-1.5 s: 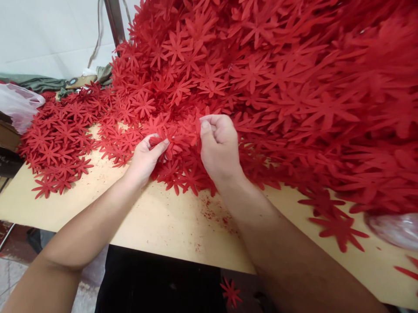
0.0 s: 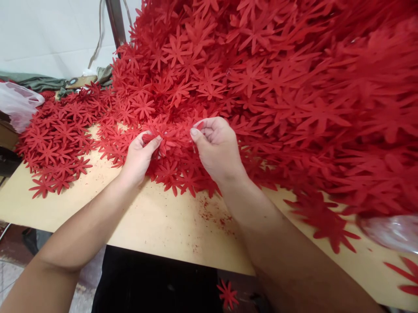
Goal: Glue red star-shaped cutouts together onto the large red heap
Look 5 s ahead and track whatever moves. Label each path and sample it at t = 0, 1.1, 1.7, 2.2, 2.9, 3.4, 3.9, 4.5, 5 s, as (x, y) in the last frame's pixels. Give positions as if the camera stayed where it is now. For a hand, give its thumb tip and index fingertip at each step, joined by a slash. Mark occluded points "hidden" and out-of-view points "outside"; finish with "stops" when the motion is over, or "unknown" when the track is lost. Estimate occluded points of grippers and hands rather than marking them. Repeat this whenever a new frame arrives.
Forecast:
stack of red star-shaped cutouts: (160, 139) (175, 142) (152, 136) (175, 142) (165, 141) (169, 132) (176, 141) (170, 140) (186, 130)
left hand: (168, 137)/(157, 139) (183, 148)/(176, 143) (161, 133)/(155, 135) (183, 149)/(175, 146) (174, 140)/(164, 141) (175, 142)/(170, 135) (181, 148)/(172, 140) (178, 140)/(167, 145) (174, 139)/(171, 136)
right hand: (189, 131)/(196, 129) (183, 128)/(188, 134) (219, 112)/(223, 121) (182, 127)/(192, 136) (175, 141)/(174, 139) (171, 142)/(178, 123) (193, 128)/(195, 126) (170, 141)/(176, 134) (189, 130)/(194, 129)

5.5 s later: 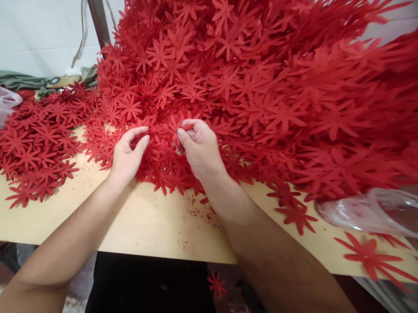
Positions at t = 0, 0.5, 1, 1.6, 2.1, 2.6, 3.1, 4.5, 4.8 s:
stack of red star-shaped cutouts: (176, 130) (158, 141) (155, 137) (164, 138) (175, 136) (156, 140) (160, 140) (160, 142) (156, 140)
left hand: (151, 136)/(148, 130) (159, 141)/(155, 137) (149, 134)/(147, 133) (163, 145)/(158, 137) (143, 136)/(137, 135) (154, 138)/(146, 137) (153, 138)/(146, 139) (171, 147)/(162, 149) (159, 138)/(151, 148)
right hand: (172, 127)/(181, 128) (157, 145)/(160, 130) (157, 143)/(164, 127) (156, 144)/(163, 144) (163, 139)/(166, 137) (158, 141)/(160, 132) (160, 138)/(169, 153) (158, 137)/(179, 157) (153, 147)/(160, 145)

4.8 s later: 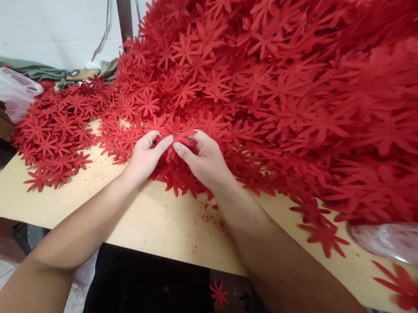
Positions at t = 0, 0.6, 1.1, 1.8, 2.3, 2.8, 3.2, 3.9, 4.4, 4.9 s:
stack of red star-shaped cutouts: (175, 136) (195, 133) (198, 127) (181, 131) (179, 131) (171, 134) (162, 131) (177, 140) (198, 129) (178, 137)
left hand: (179, 136)/(168, 145) (184, 149)/(176, 145) (157, 131)/(162, 125) (149, 126)/(154, 108) (181, 144)/(175, 138) (170, 129)/(161, 135) (157, 121)/(150, 130) (178, 144)/(170, 147) (153, 123)/(152, 110) (182, 138)/(173, 145)
right hand: (172, 143)/(177, 143) (190, 132)/(199, 132) (189, 128)/(199, 148) (181, 136)/(188, 150) (181, 131)/(185, 143) (173, 139)/(180, 146) (178, 142)/(176, 134) (177, 138)/(178, 144) (195, 123)/(196, 142) (175, 137)/(179, 155)

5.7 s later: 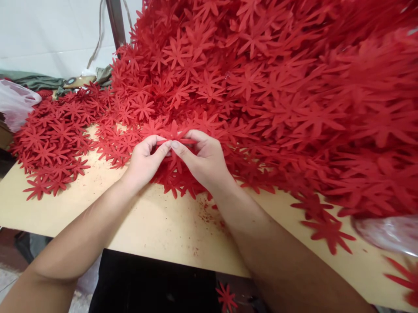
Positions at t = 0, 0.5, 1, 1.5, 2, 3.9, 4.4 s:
stack of red star-shaped cutouts: (174, 139) (194, 128) (169, 136) hidden hidden hidden hidden
stack of red star-shaped cutouts: hidden hidden hidden hidden (166, 137) (173, 134) (176, 141)
left hand: (174, 141)/(169, 147) (177, 137)/(166, 151) (169, 135)/(157, 139) (142, 130)/(140, 122) (166, 141)/(163, 133) (164, 137)/(161, 146) (173, 145)/(166, 154)
right hand: (169, 143)/(172, 144) (187, 126)/(206, 151) (172, 141)/(187, 154) (178, 139)/(186, 116) (161, 153)/(164, 135) (181, 137)/(174, 135) (172, 141)/(181, 151)

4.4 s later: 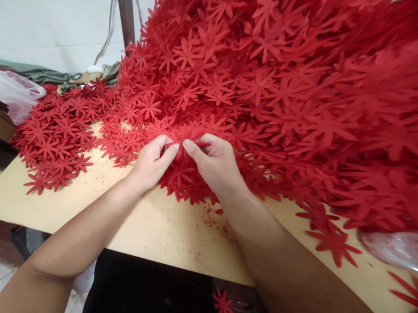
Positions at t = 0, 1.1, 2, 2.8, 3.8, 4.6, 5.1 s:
stack of red star-shaped cutouts: (184, 142) (178, 136) (213, 129) (178, 139) (182, 137) (193, 137) (204, 131)
left hand: (180, 146)/(172, 155) (184, 141)/(168, 148) (188, 144)/(169, 146) (183, 137)/(167, 151) (178, 140)/(176, 131) (162, 131)/(157, 138) (179, 157)/(172, 125)
right hand: (181, 141)/(188, 152) (179, 143)/(178, 147) (212, 132)/(219, 131) (176, 143)/(178, 143) (179, 140)/(189, 149) (187, 139)/(195, 146) (201, 130)/(205, 135)

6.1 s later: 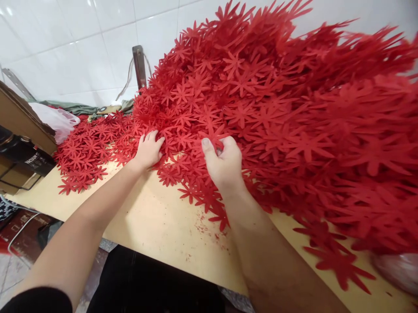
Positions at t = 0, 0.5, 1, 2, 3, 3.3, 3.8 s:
stack of red star-shaped cutouts: (212, 137) (208, 149) hidden hidden hidden hidden hidden
bunch of loose red cutouts: (154, 141) (141, 147) (96, 142) (87, 145) stops
red star-shaped cutout: hidden hidden hidden hidden (196, 165) (212, 153) (195, 145)
left hand: (160, 153)/(163, 139) (155, 148)/(155, 142) (109, 147)/(105, 144) (181, 141)/(180, 144) (202, 174)/(200, 171) (196, 159)/(203, 134) (191, 151)/(200, 138)
right hand: (202, 139)/(207, 143) (202, 149)/(204, 151) (192, 154)/(199, 141) (193, 144)/(189, 146) (182, 149)/(188, 159) (209, 124)/(201, 151) (192, 142)/(195, 144)

